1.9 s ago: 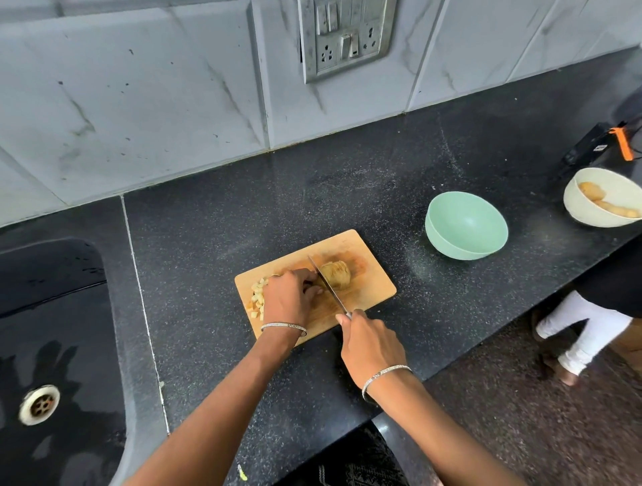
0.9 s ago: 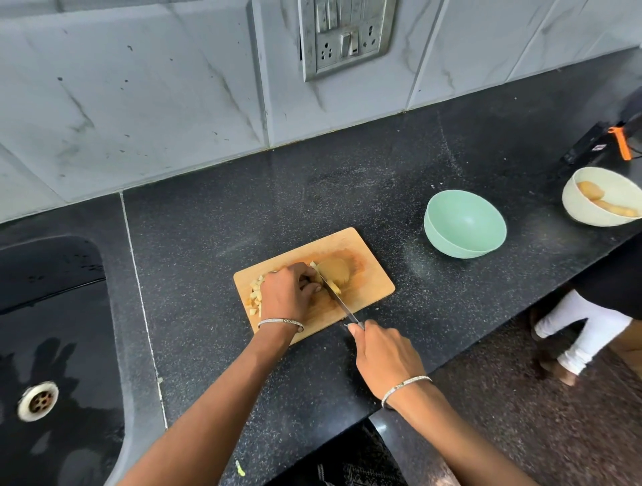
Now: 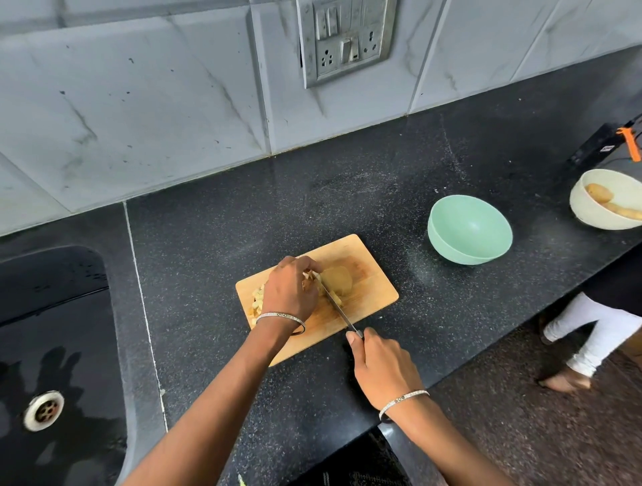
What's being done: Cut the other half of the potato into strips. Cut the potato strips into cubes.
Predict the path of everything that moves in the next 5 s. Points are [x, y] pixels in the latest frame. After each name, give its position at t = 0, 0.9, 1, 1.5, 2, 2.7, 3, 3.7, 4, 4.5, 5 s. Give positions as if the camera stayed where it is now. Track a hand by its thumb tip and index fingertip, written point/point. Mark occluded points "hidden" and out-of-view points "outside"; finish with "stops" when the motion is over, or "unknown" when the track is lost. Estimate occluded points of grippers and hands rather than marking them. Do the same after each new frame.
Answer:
kitchen knife with black handle: [348, 321] [368, 341] [373, 343] [377, 317] [376, 294] [370, 301] [369, 300] [369, 299] [368, 298] [344, 319] [341, 313]
left hand: [312, 285]/[322, 270] [332, 303]/[344, 278] [326, 303]/[331, 259] [348, 307]/[310, 259] [340, 298]/[321, 268] [331, 298]/[316, 266] [296, 274]/[300, 265] [297, 278]/[310, 283] [318, 297]/[311, 282] [314, 294]/[313, 282] [316, 292]/[314, 284]
right hand: [351, 329]/[362, 345] [372, 363]/[387, 370] [383, 368]/[393, 371] [388, 349]/[405, 363] [377, 318]/[389, 330] [370, 317]/[379, 329] [372, 316]/[382, 330] [370, 314]/[379, 326] [365, 314]/[373, 326] [344, 326]/[353, 334] [341, 322]/[348, 331]

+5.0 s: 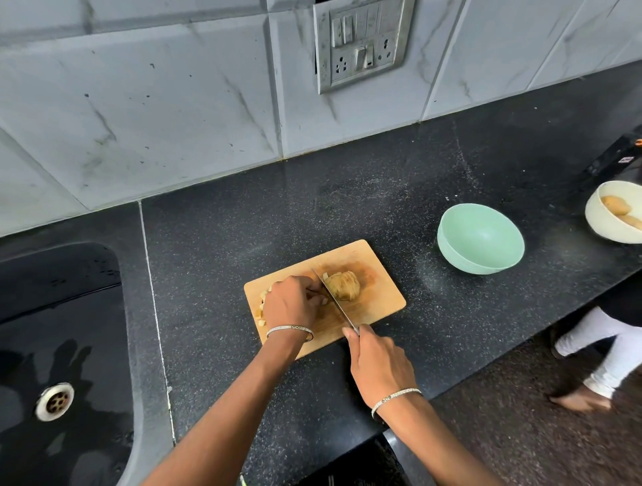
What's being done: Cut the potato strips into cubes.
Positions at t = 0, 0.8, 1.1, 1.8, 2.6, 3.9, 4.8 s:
kitchen knife with black handle: [347, 319] [344, 317] [351, 327] [358, 320] [356, 324] [361, 327] [368, 319]
left hand: [323, 296]/[321, 288] [326, 297]/[322, 288] [324, 297]/[321, 289] [329, 294]/[326, 285] [327, 296]/[327, 286] [309, 287]/[313, 285] [312, 272]/[314, 264]
right hand: [348, 327]/[354, 336] [341, 321]/[350, 333] [350, 335]/[360, 349] [359, 329]/[367, 342] [356, 330]/[362, 351] [365, 339]/[372, 355] [375, 332]/[384, 355]

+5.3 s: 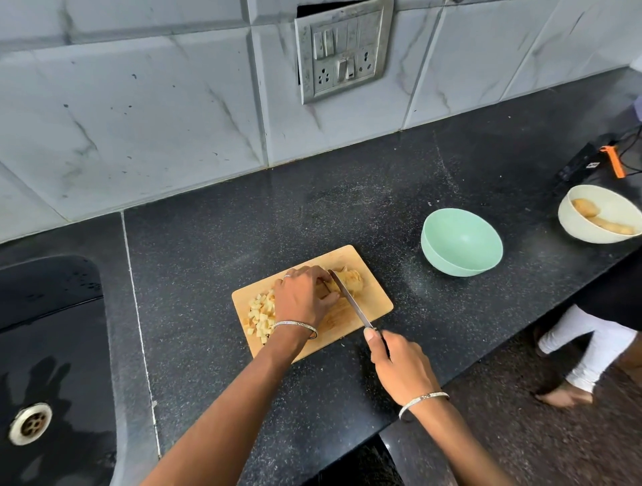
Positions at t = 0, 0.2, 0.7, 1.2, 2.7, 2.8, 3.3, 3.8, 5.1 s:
kitchen knife with black handle: [362, 316] [362, 315] [359, 316] [351, 323] [354, 324] [353, 324] [349, 329] stops
left hand: [338, 291]/[328, 278] [336, 290]/[326, 280] [328, 298]/[316, 278] [329, 295]/[319, 281] [310, 274]/[308, 281] [310, 276]/[307, 282] [302, 280]/[310, 282] [318, 305]/[314, 286] [321, 306]/[316, 288]
right hand: [368, 327]/[372, 351] [369, 326]/[373, 352] [365, 330]/[370, 353] [355, 334]/[363, 352] [359, 336]/[361, 357] [358, 336]/[360, 357] [353, 341]/[360, 363] [352, 337]/[359, 356] [352, 338]/[357, 359]

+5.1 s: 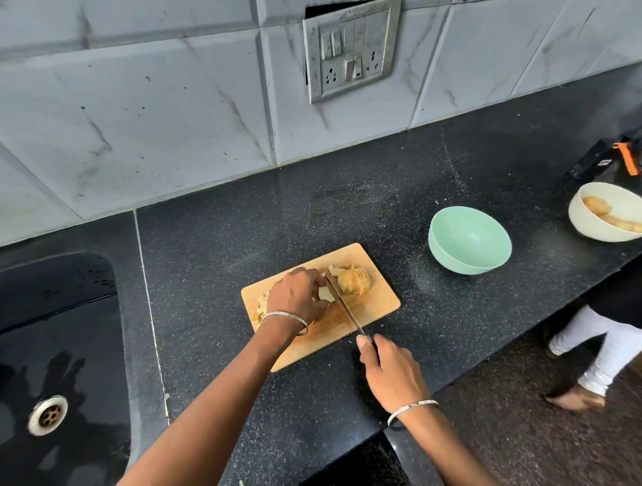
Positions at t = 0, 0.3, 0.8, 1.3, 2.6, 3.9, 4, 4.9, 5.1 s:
kitchen knife with black handle: [355, 322] [354, 322] [353, 325] [352, 324] [348, 329] [356, 344] [357, 343] [355, 318] [351, 316]
left hand: [329, 303]/[323, 285] [327, 302]/[320, 283] [327, 303]/[320, 287] [327, 303]/[321, 287] [322, 305]/[318, 291] [313, 296]/[316, 291] [306, 295]/[313, 294] [317, 275]/[321, 271] [314, 276]/[319, 275]
right hand: [360, 334]/[364, 355] [359, 336]/[363, 357] [358, 339]/[366, 361] [356, 336]/[362, 357] [352, 337]/[356, 358] [362, 351]/[373, 380] [364, 347]/[377, 377] [361, 329]/[366, 349] [356, 324]/[361, 344]

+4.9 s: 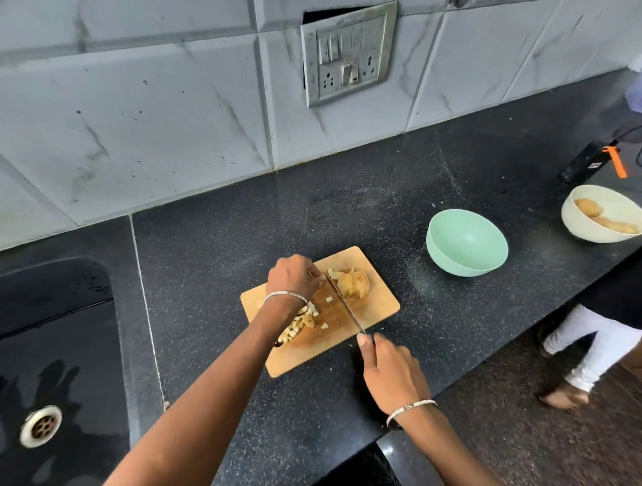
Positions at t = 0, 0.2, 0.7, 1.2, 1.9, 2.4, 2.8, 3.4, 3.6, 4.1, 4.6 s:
kitchen knife with black handle: [356, 322] [352, 320] [349, 319] [346, 328] [358, 315] [372, 298] [372, 305] stops
left hand: [317, 279]/[321, 275] [314, 280]/[319, 279] [316, 281]/[317, 279] [298, 288]/[297, 289] [305, 273]/[322, 272] [332, 282]/[321, 278] [352, 291]/[342, 271] [352, 293]/[337, 275] [350, 291]/[337, 275] [355, 291]/[342, 273] [346, 292]/[333, 279]
right hand: [362, 333]/[367, 353] [357, 328]/[362, 347] [347, 326]/[355, 338] [353, 338]/[357, 366] [363, 323]/[370, 345] [376, 309]/[377, 334] [377, 315]/[376, 336] stops

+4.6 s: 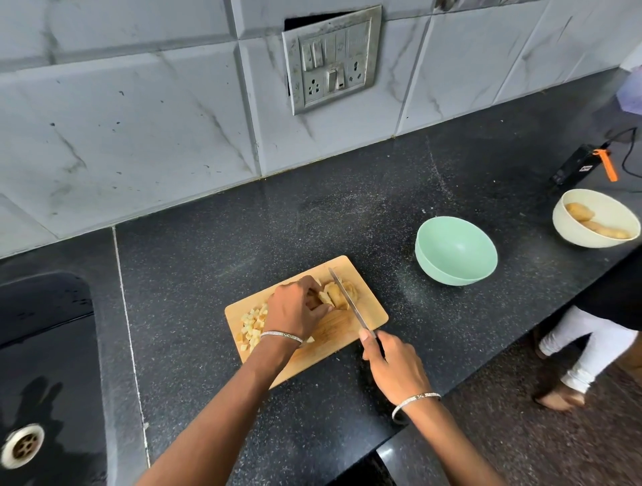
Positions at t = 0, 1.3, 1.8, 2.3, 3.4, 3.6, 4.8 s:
kitchen knife with black handle: [359, 317] [356, 351] [340, 334] [336, 335] [336, 341] [348, 324] [338, 325]
small stack of potato strips: [324, 299] [318, 301] [319, 301] [321, 302] [301, 311] [300, 317] hidden
left hand: [332, 304]/[320, 290] [324, 314]/[320, 301] [319, 312]/[311, 302] [318, 311]/[313, 303] [282, 289]/[291, 283] [289, 287]/[296, 282] [299, 286]/[297, 287]
right hand: [363, 329]/[364, 350] [362, 363]/[369, 387] [345, 344]/[352, 363] [335, 341]/[344, 351] [337, 348]/[345, 367] [350, 334]/[356, 353] [341, 331]/[347, 352]

